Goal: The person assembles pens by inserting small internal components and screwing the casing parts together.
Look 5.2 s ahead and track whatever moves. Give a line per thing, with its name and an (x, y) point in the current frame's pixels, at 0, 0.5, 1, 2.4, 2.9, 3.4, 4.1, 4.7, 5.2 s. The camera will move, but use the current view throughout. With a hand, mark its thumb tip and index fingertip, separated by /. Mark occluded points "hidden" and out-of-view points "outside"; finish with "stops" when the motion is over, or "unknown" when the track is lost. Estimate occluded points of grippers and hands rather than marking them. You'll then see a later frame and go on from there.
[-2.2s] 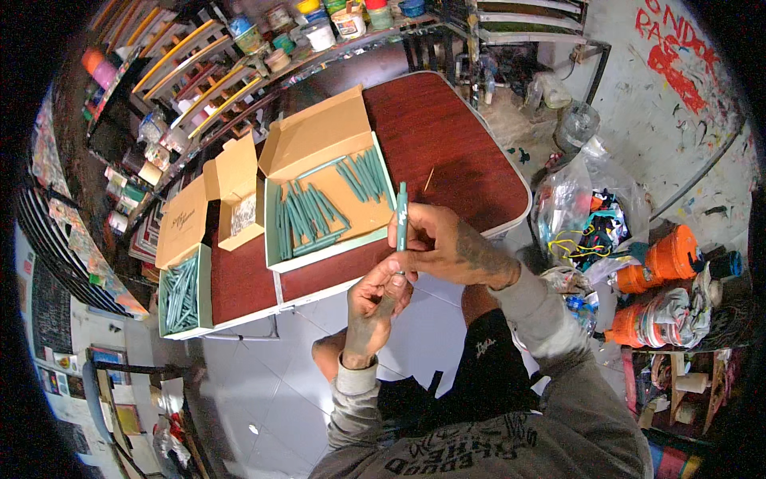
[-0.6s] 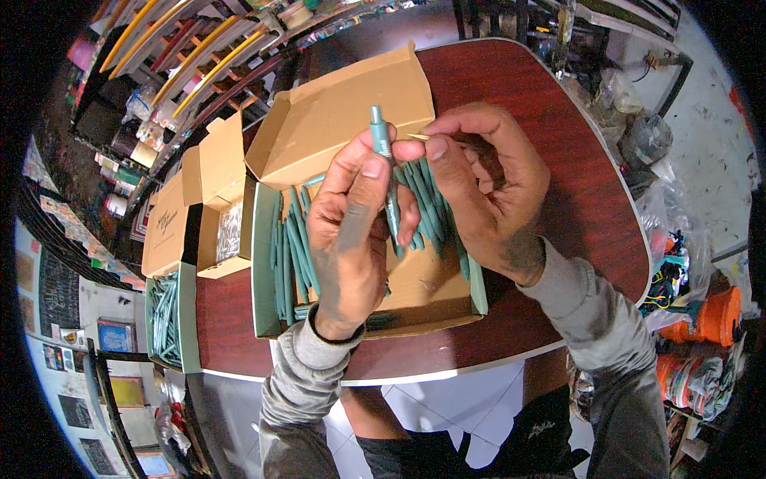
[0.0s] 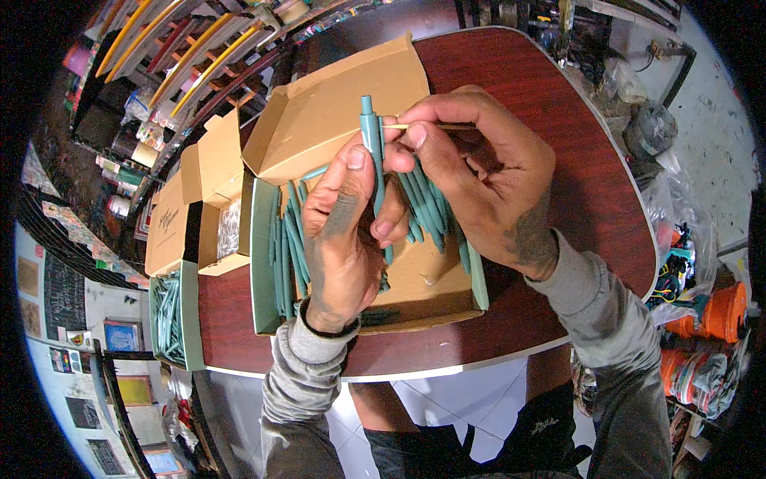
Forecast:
teal pen with white lettering: (377, 177) (379, 179) (383, 168) (406, 186) (404, 195) (407, 216) (402, 222) (384, 212) (343, 194)
wooden toothpick: (429, 126) (425, 128) (421, 131) (453, 131) (449, 135) (434, 160) (416, 180) (400, 188) (387, 195)
left hand: (354, 151)/(392, 128) (357, 154)/(387, 126) (366, 155)/(387, 124) (411, 163)/(414, 145) (394, 153)/(419, 149) (379, 151)/(402, 142) (364, 146)/(393, 144) (337, 144)/(363, 138) (286, 135)/(314, 124)
right hand: (427, 136)/(416, 116) (423, 140)/(414, 120) (425, 140)/(415, 121) (421, 149)/(433, 135) (425, 161)/(429, 139) (408, 186)/(415, 161) (408, 206)/(408, 193) (406, 233)/(407, 220) (381, 229)/(373, 193)

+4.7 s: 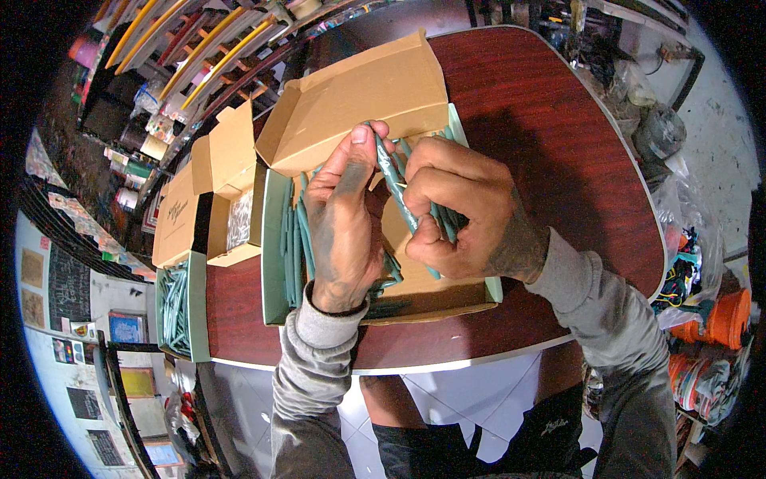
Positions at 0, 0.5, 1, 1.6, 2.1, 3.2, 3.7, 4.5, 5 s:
teal pen with white lettering: (402, 201) (360, 184) (378, 187) (369, 181) (356, 182) (335, 176) (303, 176) (221, 244) (205, 290)
left hand: (357, 133)/(382, 129) (305, 123)/(332, 114) (329, 125)/(353, 116) (318, 127)/(342, 115) (298, 130)/(318, 117) (275, 130)/(297, 124) (235, 143)/(255, 128) (152, 236)/(176, 198) (152, 260)/(174, 236)
right hand: (424, 223)/(426, 209) (399, 218)/(394, 181) (404, 192)/(398, 178) (409, 209)/(404, 202) (409, 226)/(408, 219) (437, 259)/(440, 252) (435, 292)/(452, 277) (690, 309)/(705, 325) (643, 340)/(648, 346)

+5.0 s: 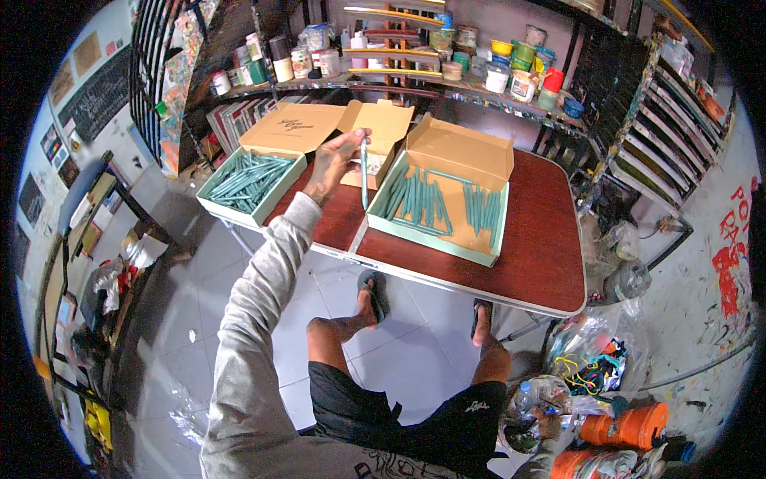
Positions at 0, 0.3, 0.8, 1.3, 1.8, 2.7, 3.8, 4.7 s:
teal pen with white lettering: (364, 171) (266, 167) hidden hidden hidden hidden hidden hidden
left hand: (359, 133)/(369, 135) (266, 142)/(268, 144) (232, 176)/(237, 174) (321, 362)/(326, 362) (334, 401)/(333, 405) (346, 339)/(339, 341) (341, 209)/(344, 204) (414, 161)/(418, 158)
right hand: (561, 383)/(564, 391) (552, 395)/(553, 399) (556, 426)/(555, 425) (565, 364)/(563, 363) (478, 247)/(480, 244) (582, 323)/(585, 324) (539, 277)/(538, 265) (462, 224)/(470, 222)

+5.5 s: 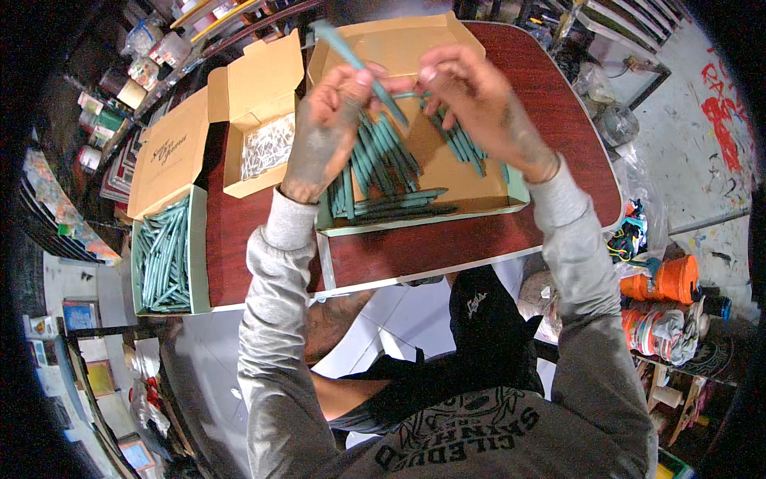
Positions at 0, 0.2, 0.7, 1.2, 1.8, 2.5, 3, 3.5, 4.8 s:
plain teal pen: (361, 72) (337, 73) (329, 101) (203, 141) (217, 170) (156, 68) outside outside outside
clear sticker strip with white lettering: hidden hidden hidden hidden hidden (223, 142) (406, 7) outside outside
left hand: (373, 79)/(391, 80) (342, 67)/(365, 69) (322, 101)/(357, 111) (189, 142)/(206, 152) (192, 153)/(211, 146) (185, 44)/(187, 41) outside outside outside
right hand: (430, 80)/(418, 68) (394, 113)/(397, 99) (395, 147)/(393, 205) (422, 240)/(428, 224) (262, 164)/(258, 159) (244, 135)/(246, 135) outside outside outside

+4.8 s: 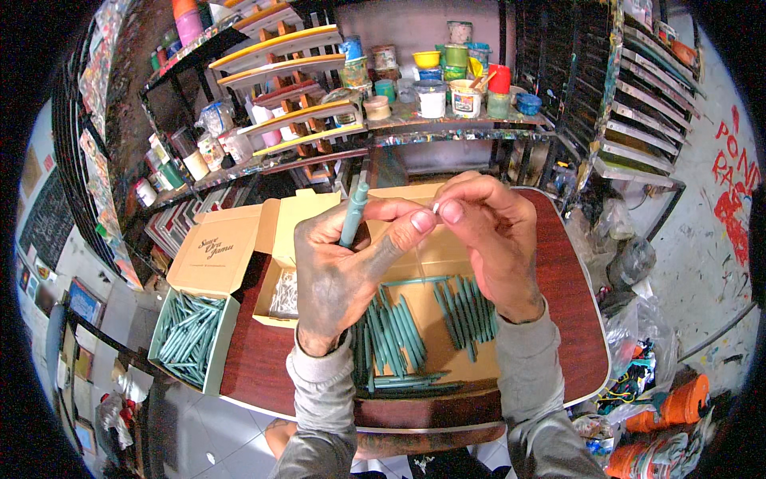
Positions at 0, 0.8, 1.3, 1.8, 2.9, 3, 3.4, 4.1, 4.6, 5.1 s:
plain teal pen: (352, 223) (344, 228) (367, 250) (350, 245) (352, 248) (353, 248) (363, 252) (354, 249) (334, 238) (308, 225)
clear sticker strip with white lettering: (434, 211) (422, 223) (431, 237) (423, 238) (422, 244) (425, 243) (430, 242) (423, 240) (410, 235) (395, 229)
left hand: (425, 220)/(418, 208) (414, 229)/(401, 225) (404, 243)/(405, 237) (409, 243)/(402, 239) (409, 247)/(403, 240) (411, 245)/(405, 239) (412, 248)/(409, 239) (403, 246)/(403, 237) (284, 213)/(277, 176) (379, 229)/(380, 214)
right hand: (450, 212)/(442, 196) (442, 225)/(428, 219) (434, 248)/(438, 220) (435, 244)/(429, 227) (442, 246)/(434, 231) (443, 245)/(434, 230) (440, 251)/(440, 231) (435, 248)/(431, 227) (519, 268)/(521, 256) (549, 362)/(552, 359)

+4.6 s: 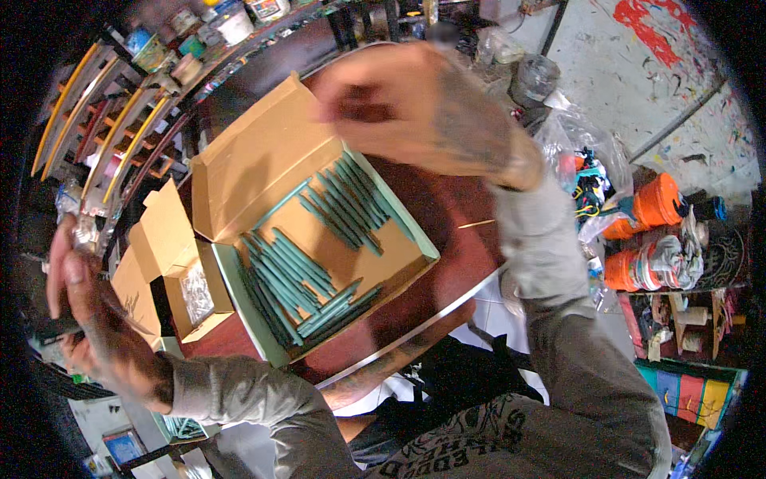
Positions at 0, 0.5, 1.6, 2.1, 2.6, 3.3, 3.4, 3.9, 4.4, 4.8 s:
wooden toothpick: (476, 224) (468, 218) (82, 179) (86, 177) (80, 192) (74, 191) (69, 191) (68, 194) (72, 192) (51, 233)
plain teal pen: (97, 266) (68, 280) (92, 257) (92, 262) (97, 265) (100, 270) (96, 273) (98, 270) (96, 271) (118, 237)
clear sticker strip with white lettering: (141, 203) (118, 214) (157, 244) (155, 242) (156, 245) (158, 242) (153, 244) (156, 242) (154, 243) (164, 224)
left hand: (79, 268)/(68, 237) (99, 233)/(107, 209) (107, 201)/(128, 192) (111, 196)/(134, 198) (120, 194)/(136, 207) (119, 193)/(136, 204) (116, 193)/(134, 204) (118, 193)/(134, 203) (116, 192)/(134, 203) (137, 180)/(142, 170)
right hand: (342, 130)/(338, 113) (473, 216)/(475, 210) (149, 186)/(141, 162) (156, 186)/(145, 162) (155, 191)/(137, 168) (156, 180)/(130, 167) (152, 185)/(130, 164) (157, 185)/(132, 163) (157, 180)/(137, 160) (174, 157)/(156, 140)

